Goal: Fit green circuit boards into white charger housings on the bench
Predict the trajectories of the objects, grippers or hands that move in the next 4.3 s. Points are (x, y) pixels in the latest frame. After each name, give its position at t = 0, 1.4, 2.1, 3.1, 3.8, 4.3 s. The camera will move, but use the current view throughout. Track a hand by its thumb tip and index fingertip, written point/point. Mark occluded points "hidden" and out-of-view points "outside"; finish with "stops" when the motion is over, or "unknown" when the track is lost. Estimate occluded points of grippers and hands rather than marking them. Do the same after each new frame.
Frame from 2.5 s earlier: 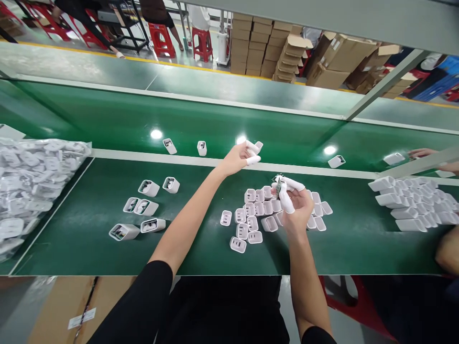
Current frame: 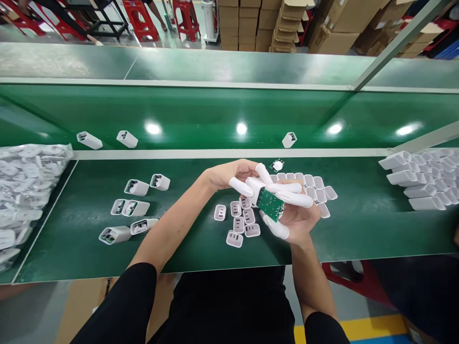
white charger housing: (255, 191) (268, 185) (285, 185) (294, 184) (291, 184) (289, 184)
left hand: (254, 197)/(268, 186) (268, 192)/(280, 173) (280, 202)/(277, 185) (291, 204)/(283, 175) (293, 201)/(284, 181) (292, 202)/(283, 181)
right hand: (261, 213)/(275, 199) (259, 197)/(285, 179) (301, 186)/(288, 173) (305, 182)/(295, 176) (305, 178)/(289, 176) (303, 177)/(286, 175)

